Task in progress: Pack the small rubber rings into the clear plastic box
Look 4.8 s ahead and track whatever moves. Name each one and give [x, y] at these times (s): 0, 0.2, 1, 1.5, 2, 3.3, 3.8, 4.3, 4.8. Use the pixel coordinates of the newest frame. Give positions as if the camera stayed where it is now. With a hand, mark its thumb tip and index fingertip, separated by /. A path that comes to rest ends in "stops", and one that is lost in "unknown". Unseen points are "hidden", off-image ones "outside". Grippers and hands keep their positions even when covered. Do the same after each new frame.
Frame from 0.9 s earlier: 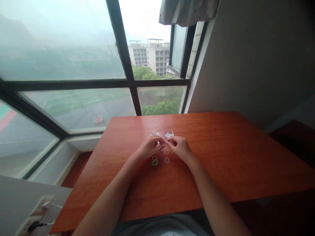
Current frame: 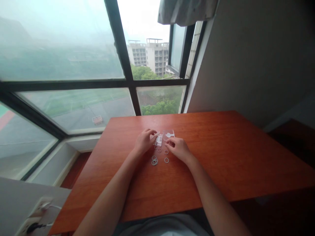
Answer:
whitish rubber ring: [166, 160] [166, 160] [166, 160] [167, 160] [168, 158] [163, 139] [157, 134] hidden hidden
left hand: [156, 136]/[157, 135] [156, 139]/[156, 136] [154, 136]/[154, 135] [153, 136]/[154, 135] [154, 136]/[155, 136] [162, 141]/[162, 142] [156, 134]/[157, 134] [153, 134]/[155, 134] [153, 136]/[154, 135]
right hand: [166, 145]/[166, 145] [166, 145]/[166, 146] [167, 160]/[166, 156] [168, 159]/[168, 159] [167, 157]/[167, 157] [167, 142]/[166, 141] [165, 152]/[162, 151] [157, 162]/[156, 158] [160, 155]/[158, 155]

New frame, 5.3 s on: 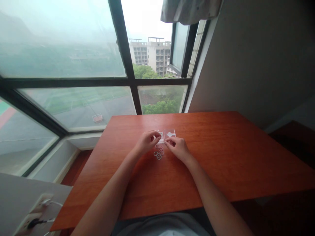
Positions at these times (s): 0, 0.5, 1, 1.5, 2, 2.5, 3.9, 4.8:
pale green rubber ring: [164, 142] [164, 141] [156, 133] hidden hidden hidden hidden hidden
light blue rubber ring: [159, 157] [159, 157] [159, 157] [159, 157] [159, 157] [160, 157] [164, 139] [159, 136]
left hand: [160, 138]/[160, 139] [164, 143]/[164, 144] [155, 131]/[156, 132] [156, 132]/[157, 131] [155, 134]/[157, 133] [154, 135]/[156, 133] [161, 139]/[163, 140] [155, 132]/[156, 132]
right hand: [166, 143]/[165, 143] [165, 142]/[165, 143] [166, 144]/[165, 144] [166, 145]/[164, 145] [162, 156]/[159, 153] [163, 156]/[159, 157] [167, 141]/[166, 140] [166, 146]/[165, 145]

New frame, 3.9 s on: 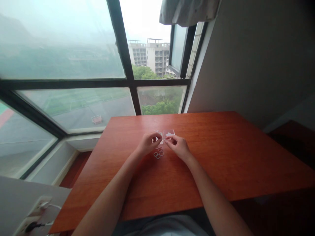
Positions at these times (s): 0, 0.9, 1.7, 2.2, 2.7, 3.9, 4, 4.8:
cream rubber ring: [156, 155] [156, 155] [156, 155] [157, 155] [158, 156] [163, 140] [159, 137] hidden
left hand: [160, 140]/[162, 140] [154, 133]/[155, 132] [154, 134]/[155, 133] [154, 135]/[155, 134] [154, 135]/[156, 134] [161, 142]/[163, 143] [158, 138]/[160, 138] [153, 133]/[154, 133]
right hand: [166, 142]/[165, 141] [165, 146]/[164, 146] [159, 157]/[158, 155] [159, 157]/[157, 155] [160, 156]/[157, 155] [165, 142]/[166, 141] [165, 142]/[165, 142] [162, 150]/[162, 149]

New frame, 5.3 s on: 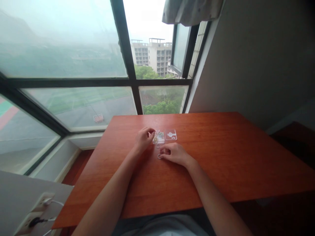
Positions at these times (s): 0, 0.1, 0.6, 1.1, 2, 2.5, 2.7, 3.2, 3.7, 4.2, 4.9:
light blue rubber ring: [159, 157] [160, 157] [162, 155] [166, 142] [165, 140] [160, 135] hidden hidden hidden hidden hidden
pink rubber ring: [163, 154] [163, 154] [163, 154] [163, 154] [163, 154] [163, 154] [163, 154] [164, 153] [166, 153] [167, 141] [159, 135]
left hand: [154, 133]/[155, 133] [154, 133]/[155, 133] [154, 134]/[156, 134] [164, 144]/[166, 144] [162, 142]/[164, 143] [157, 132]/[157, 131] [154, 132]/[155, 131] [153, 134]/[154, 133] [154, 135]/[156, 134] [164, 142]/[166, 143] [157, 136]/[159, 135]
right hand: [161, 157]/[161, 153] [162, 157]/[161, 153] [163, 154]/[162, 153] [167, 142]/[168, 143] [166, 142]/[167, 143] [167, 144]/[166, 144] [166, 144]/[166, 145] [165, 154]/[165, 152] [167, 153]/[165, 152] [168, 141]/[168, 142] [167, 145]/[167, 146]

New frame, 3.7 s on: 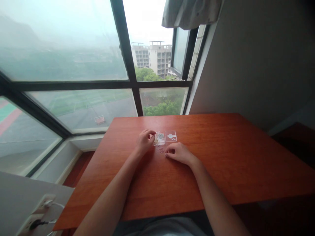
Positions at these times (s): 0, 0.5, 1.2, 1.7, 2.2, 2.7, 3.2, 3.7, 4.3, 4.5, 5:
pink rubber ring: [166, 154] [167, 142] [159, 136] hidden hidden hidden hidden hidden hidden hidden hidden
pink rubber ring: [162, 151] [162, 151] [162, 151] [162, 151] [164, 151] [163, 150] [166, 142] [161, 137] hidden hidden hidden
pale pink rubber ring: [162, 148] [162, 148] [162, 148] [162, 148] [162, 148] [162, 148] [162, 148] [162, 148] [162, 149] [164, 148] [166, 143]
left hand: [154, 136]/[156, 135] [165, 143]/[166, 144] [158, 137]/[159, 137] [157, 137]/[159, 136] [157, 138]/[159, 137] [157, 138]/[160, 137] [164, 145]/[166, 145] [159, 139]/[161, 138] unknown
right hand: [167, 154]/[165, 154] [168, 143]/[168, 144] [168, 146]/[168, 147] [163, 151]/[165, 150] [164, 151]/[164, 152] [165, 151]/[162, 151] [168, 143]/[167, 143] [166, 145]/[166, 146] [163, 150]/[166, 150] [165, 150]/[165, 149] [167, 143]/[168, 145]

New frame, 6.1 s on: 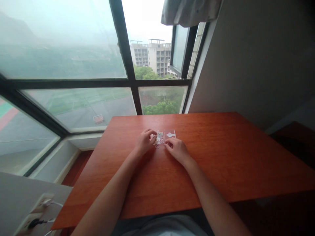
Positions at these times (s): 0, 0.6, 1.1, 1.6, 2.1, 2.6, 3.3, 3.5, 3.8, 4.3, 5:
lilac rubber ring: [157, 147] [158, 147] [159, 148] [165, 141] [162, 138] [159, 137] hidden hidden hidden hidden hidden
left hand: [156, 136]/[157, 136] [153, 135]/[155, 135] [153, 136]/[155, 135] [162, 142]/[164, 142] [160, 139]/[161, 140] [156, 137]/[158, 138] [155, 136]/[154, 133] [156, 139]/[153, 131] [156, 145]/[154, 132] [158, 145]/[156, 134] [161, 147]/[159, 132]
right hand: [165, 144]/[165, 145] [159, 147]/[163, 148] [161, 149]/[159, 147] [166, 141]/[165, 142] [166, 141]/[166, 142] [166, 143]/[165, 144] [168, 143]/[167, 139] [168, 144]/[167, 143] [174, 139]/[176, 136] [166, 144]/[166, 134] [164, 145]/[163, 138]

